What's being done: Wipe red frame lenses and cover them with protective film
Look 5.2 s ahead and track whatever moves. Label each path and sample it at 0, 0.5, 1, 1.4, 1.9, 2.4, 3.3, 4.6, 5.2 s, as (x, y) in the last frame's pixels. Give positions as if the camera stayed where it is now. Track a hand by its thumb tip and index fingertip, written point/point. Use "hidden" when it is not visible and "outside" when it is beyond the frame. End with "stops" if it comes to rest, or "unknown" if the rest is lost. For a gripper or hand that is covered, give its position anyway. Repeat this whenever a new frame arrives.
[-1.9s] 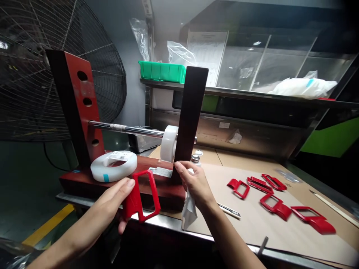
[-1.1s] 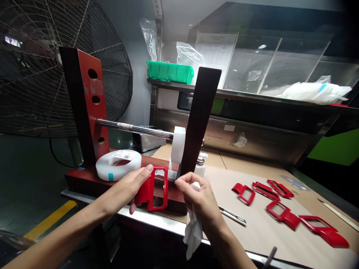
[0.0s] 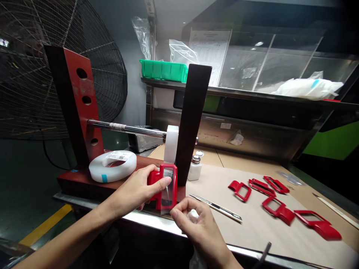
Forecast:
red plastic lens frame: (165, 187) (165, 187) (165, 187) (165, 187) (164, 188) (163, 188) (161, 189) (153, 195) (156, 201)
white wiping cloth: (195, 247) (194, 217) (193, 217) hidden hidden hidden hidden hidden hidden
slim metal utility knife: (217, 208) (217, 208) (217, 208) (217, 208) (217, 208) (214, 206) (202, 172) (205, 178) (220, 205)
left hand: (171, 180)/(161, 184) (170, 183)/(161, 184) (170, 183)/(161, 184) (170, 182)/(159, 185) (169, 183)/(160, 184) (169, 173)/(158, 184) (165, 173)/(158, 184) (160, 173)/(149, 189) (171, 178)/(166, 191)
right hand: (170, 210)/(175, 220) (169, 209)/(175, 220) (173, 209)/(178, 214) (180, 218)/(160, 202) (188, 215)/(174, 193) (214, 205)/(216, 206) (209, 174)/(202, 171) (209, 181)/(205, 179) (219, 198)/(218, 199)

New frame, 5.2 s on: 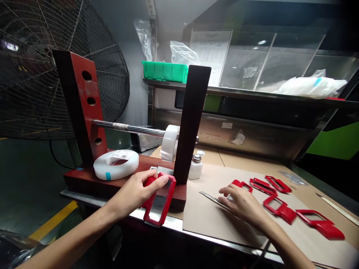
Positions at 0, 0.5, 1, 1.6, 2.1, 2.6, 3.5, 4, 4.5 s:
red plastic lens frame: (158, 197) (169, 207) (161, 188) (145, 182) (147, 178) (156, 181) (162, 184) stops
white wiping cloth: hidden (221, 234) (189, 212) (190, 206) (183, 206) (184, 245) (188, 245) (188, 253) (192, 254)
left hand: (171, 175)/(167, 188) (177, 202)/(156, 210) (147, 181)/(149, 167) (139, 174)/(138, 167) (137, 175)/(138, 166) (147, 175)/(147, 170) (163, 176)/(153, 172) stops
right hand: (220, 196)/(218, 197) (181, 196)/(182, 202) (168, 204)/(168, 209) (172, 163)/(170, 170) (167, 165)/(170, 172) (161, 198)/(166, 207) (164, 211)/(170, 219) (164, 211)/(170, 222) (173, 203)/(175, 210)

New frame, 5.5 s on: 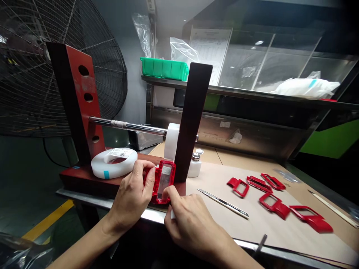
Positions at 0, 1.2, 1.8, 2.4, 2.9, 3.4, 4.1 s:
red plastic lens frame: (162, 182) (163, 181) (161, 181) (160, 181) (157, 181) (154, 187) (156, 187)
slim metal utility knife: (224, 203) (224, 203) (219, 201) (208, 171) (188, 166) (198, 174) (187, 172)
left hand: (156, 168)/(154, 168) (157, 166)/(155, 166) (161, 164)/(156, 168) (168, 164)/(154, 170) (163, 166)/(152, 171) (161, 171)/(148, 178) (161, 172)/(150, 179)
right hand: (171, 213)/(165, 204) (179, 200)/(168, 167) (216, 195)/(219, 199) (208, 172)/(204, 171) (187, 166)/(182, 166) (197, 175)/(193, 176) (189, 174)/(185, 175)

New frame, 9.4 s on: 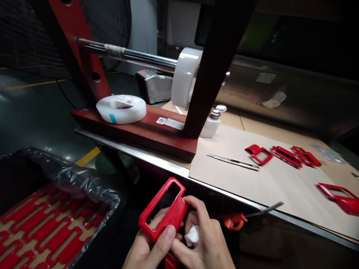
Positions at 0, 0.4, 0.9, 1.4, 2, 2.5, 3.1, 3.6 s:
red plastic lens frame: (166, 212) (146, 225) (149, 222) (153, 218) (152, 218) (153, 216) (152, 214) (152, 213)
white wiping cloth: (192, 236) (185, 239) (179, 244) (175, 254) (172, 260) stops
right hand: (172, 234)/(181, 201) (161, 235)/(160, 233) (162, 233)/(161, 243) (162, 232)/(162, 243) (161, 235)/(162, 245) (159, 239)/(159, 245) (155, 242)/(153, 245) (154, 242)/(150, 243)

